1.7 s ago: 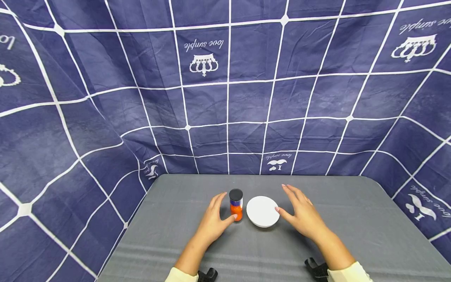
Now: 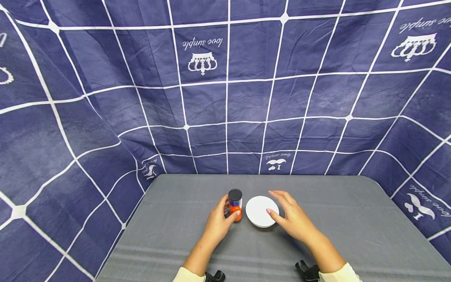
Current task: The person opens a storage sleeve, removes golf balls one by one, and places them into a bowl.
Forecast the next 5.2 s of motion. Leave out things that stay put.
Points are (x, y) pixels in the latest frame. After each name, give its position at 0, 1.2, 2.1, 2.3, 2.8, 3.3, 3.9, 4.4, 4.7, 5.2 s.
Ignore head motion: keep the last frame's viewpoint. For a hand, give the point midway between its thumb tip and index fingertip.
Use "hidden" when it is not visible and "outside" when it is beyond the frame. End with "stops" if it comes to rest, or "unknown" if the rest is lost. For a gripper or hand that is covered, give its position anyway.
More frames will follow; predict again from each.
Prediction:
clear plastic storage sleeve: (235, 208) (242, 211) (246, 215) stops
black round cap: (235, 194) (252, 205) (259, 211) (260, 212) stops
blue golf ball: (235, 202) (245, 208) (251, 213) stops
orange golf ball: (235, 209) (238, 213) (243, 218) stops
left hand: (232, 205) (243, 213) (248, 217) stops
right hand: (267, 204) (256, 208) (255, 215) stops

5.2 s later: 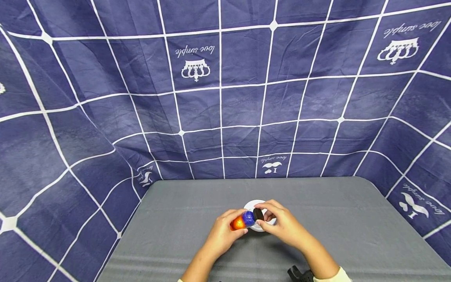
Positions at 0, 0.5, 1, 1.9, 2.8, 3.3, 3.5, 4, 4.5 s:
clear plastic storage sleeve: (242, 221) (233, 213) (228, 211) (227, 212) (227, 212) (226, 212) (226, 212) (228, 212) (232, 211)
black round cap: (259, 215) (266, 208) (276, 204) (287, 212) (288, 217) stops
blue golf ball: (249, 219) (238, 209) (232, 206) (230, 207) (230, 207) (230, 208) (230, 207) (232, 207) (238, 207)
orange golf ball: (239, 223) (231, 215) (226, 213) (226, 215) (225, 215) (225, 215) (225, 214) (226, 214) (229, 213)
orange golf ball: (233, 226) (225, 219) stops
left hand: (245, 224) (236, 215) (229, 212) (228, 213) (228, 214) (227, 215) (227, 215) (230, 214) (235, 213)
right hand: (255, 218) (262, 211) (272, 206) (284, 215) (285, 221) (284, 218) (284, 215) (279, 204) (266, 205)

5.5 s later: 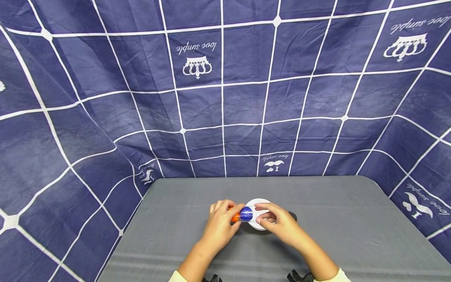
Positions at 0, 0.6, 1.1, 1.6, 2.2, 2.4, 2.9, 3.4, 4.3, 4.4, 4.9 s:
clear plastic storage sleeve: (240, 215) (239, 213) (239, 212) (239, 214) (239, 215) (239, 216) (234, 216) (230, 214) stops
blue golf ball: (246, 214) (245, 214) (245, 215) (251, 215) (252, 216) (253, 216) (255, 213) (258, 211) (257, 215) stops
left hand: (241, 217) (238, 216) (237, 215) (238, 216) (239, 217) (239, 218) (237, 218) (232, 215) stops

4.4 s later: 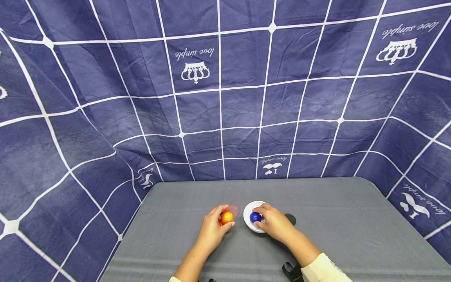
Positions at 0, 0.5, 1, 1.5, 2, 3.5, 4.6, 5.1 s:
clear plastic storage sleeve: (228, 216) (227, 216) (227, 216) (229, 217) (230, 214) (237, 212) stops
orange golf ball: (228, 217) (227, 217) (227, 217) (228, 218) (229, 215) (230, 208) (250, 214) (250, 215)
right hand: (252, 221) (252, 221) (252, 220) (254, 214) (254, 211) (247, 216) stops

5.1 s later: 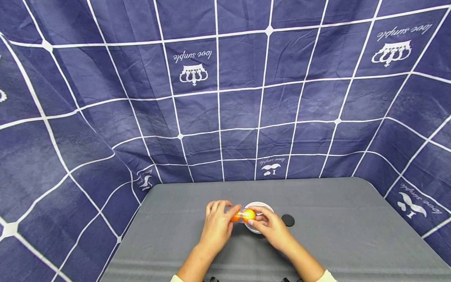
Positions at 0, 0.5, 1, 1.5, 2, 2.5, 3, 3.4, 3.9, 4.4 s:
clear plastic storage sleeve: (237, 215) (235, 216) (232, 216) (229, 216) (226, 216) (224, 217) (223, 217) (224, 217) (227, 217) (232, 214)
orange golf ball: (249, 215) (250, 215) (255, 211) (254, 218) (254, 223) stops
orange golf ball: (235, 217) (236, 217) (233, 217) (227, 220) (221, 223) (220, 224) (220, 223) (220, 224) (221, 222) hidden
left hand: (233, 218) (233, 219) (231, 218) (231, 217) (228, 216) (225, 217) (224, 217) (224, 218) (228, 216) (232, 216)
right hand: (247, 219) (249, 217) (253, 215) (253, 221) (252, 226) (251, 227) (251, 227) (251, 227) (253, 219) (250, 215)

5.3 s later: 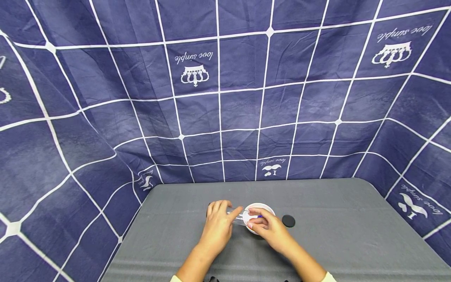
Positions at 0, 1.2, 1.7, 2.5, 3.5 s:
orange golf ball: hidden (251, 219) (252, 217) (258, 214) (264, 223)
right hand: (246, 221) (247, 223) (250, 220) (254, 217) (259, 227)

